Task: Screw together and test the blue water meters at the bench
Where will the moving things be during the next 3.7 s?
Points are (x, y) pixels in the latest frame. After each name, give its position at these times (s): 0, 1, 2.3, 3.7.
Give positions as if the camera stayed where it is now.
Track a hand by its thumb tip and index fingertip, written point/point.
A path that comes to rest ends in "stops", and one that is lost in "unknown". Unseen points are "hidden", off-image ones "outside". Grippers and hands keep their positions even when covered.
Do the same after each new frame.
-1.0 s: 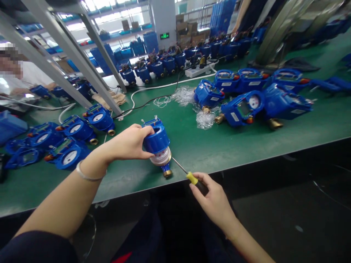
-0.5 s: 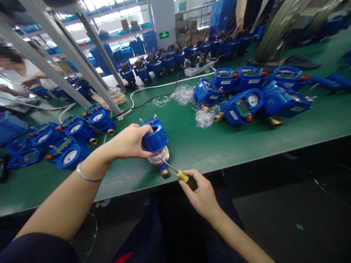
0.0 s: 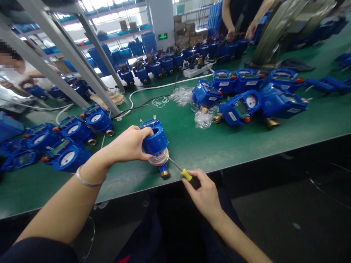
yellow and black screwdriver: (185, 174) (200, 145) (196, 128) (196, 128)
left hand: (152, 155)/(151, 141) (155, 153)/(151, 139) (158, 136)/(154, 136) (163, 167)/(161, 150)
right hand: (186, 179)/(186, 175) (200, 147)/(202, 144) (164, 136)/(166, 141) (167, 139)/(172, 129)

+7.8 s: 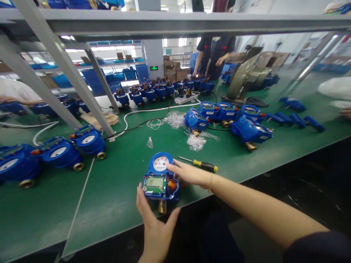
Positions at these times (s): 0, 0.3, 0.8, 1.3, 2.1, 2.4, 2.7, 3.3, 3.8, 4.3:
blue water meter: (161, 180) (165, 178) (160, 178) (154, 181) stops
left hand: (173, 203)/(138, 188) (181, 197)/(140, 188) (144, 186)/(137, 171) (141, 166)/(141, 158) (149, 178)/(138, 160) (149, 178)/(138, 160) (150, 178)/(137, 160) (149, 177)/(136, 159) (147, 187)/(131, 163) (158, 200)/(152, 195)

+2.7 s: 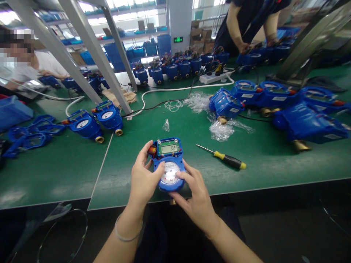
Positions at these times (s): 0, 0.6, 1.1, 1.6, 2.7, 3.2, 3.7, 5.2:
yellow and black screwdriver: (222, 156) (222, 156) (222, 156) (222, 156) (222, 156) (222, 156) (222, 156) (213, 201)
left hand: (164, 163)/(152, 142) (163, 162)/(151, 142) (160, 172)/(146, 145) (171, 187)/(165, 181) (177, 184)/(178, 177) (178, 184)/(178, 177) (178, 184)/(177, 177) (168, 180)/(168, 164)
right hand: (172, 189)/(176, 173) (172, 189)/(176, 174) (174, 188)/(177, 173) (182, 186)/(179, 169) (187, 161)/(189, 156) (185, 160)/(190, 160) (187, 162)/(189, 158) (212, 203)/(208, 197)

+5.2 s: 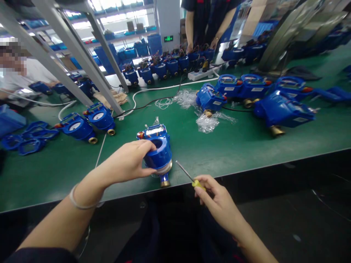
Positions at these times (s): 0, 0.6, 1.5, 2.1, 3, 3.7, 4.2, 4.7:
yellow and black screwdriver: (196, 184) (184, 190) (194, 183) (198, 179) (191, 169) (184, 186) (187, 189) (182, 190)
left hand: (156, 169)/(155, 154) (158, 160)/(153, 146) (160, 160)/(156, 146) (161, 160)/(158, 144) (166, 153)/(160, 144) (170, 152)/(161, 144) stops
right hand: (196, 186)/(193, 181) (184, 192)/(179, 190) (193, 184)/(186, 181) (199, 180)/(193, 174) (188, 168)/(182, 168) (185, 186)/(180, 176) (187, 192)/(183, 178) (180, 191)/(178, 179)

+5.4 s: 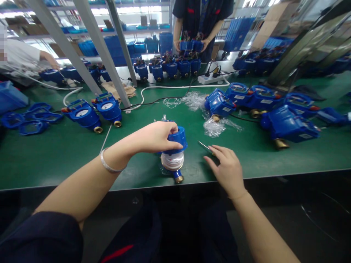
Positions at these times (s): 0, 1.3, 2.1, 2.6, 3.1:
yellow and black screwdriver: (213, 152) (221, 153) stops
blue water meter: (173, 148) (163, 147) (171, 150) (169, 150) (151, 147)
left hand: (183, 147)/(174, 138) (168, 145)/(160, 139) (171, 169)/(177, 160) (183, 172)/(161, 151) (149, 148)/(142, 143)
right hand: (205, 156)/(206, 149) (174, 141)/(174, 142) (204, 131)/(206, 130) (178, 150)/(185, 140) (169, 165)/(175, 141)

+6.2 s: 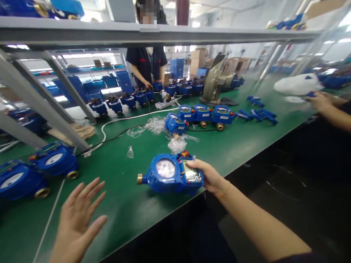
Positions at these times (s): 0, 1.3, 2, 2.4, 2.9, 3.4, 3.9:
blue water meter: (171, 174) (137, 189) stops
right hand: (186, 163)/(180, 161) (140, 189)/(142, 187) (141, 186)/(140, 186) (141, 185)/(141, 185) (140, 186)/(140, 185) (153, 178)/(154, 179) (182, 170)/(182, 164)

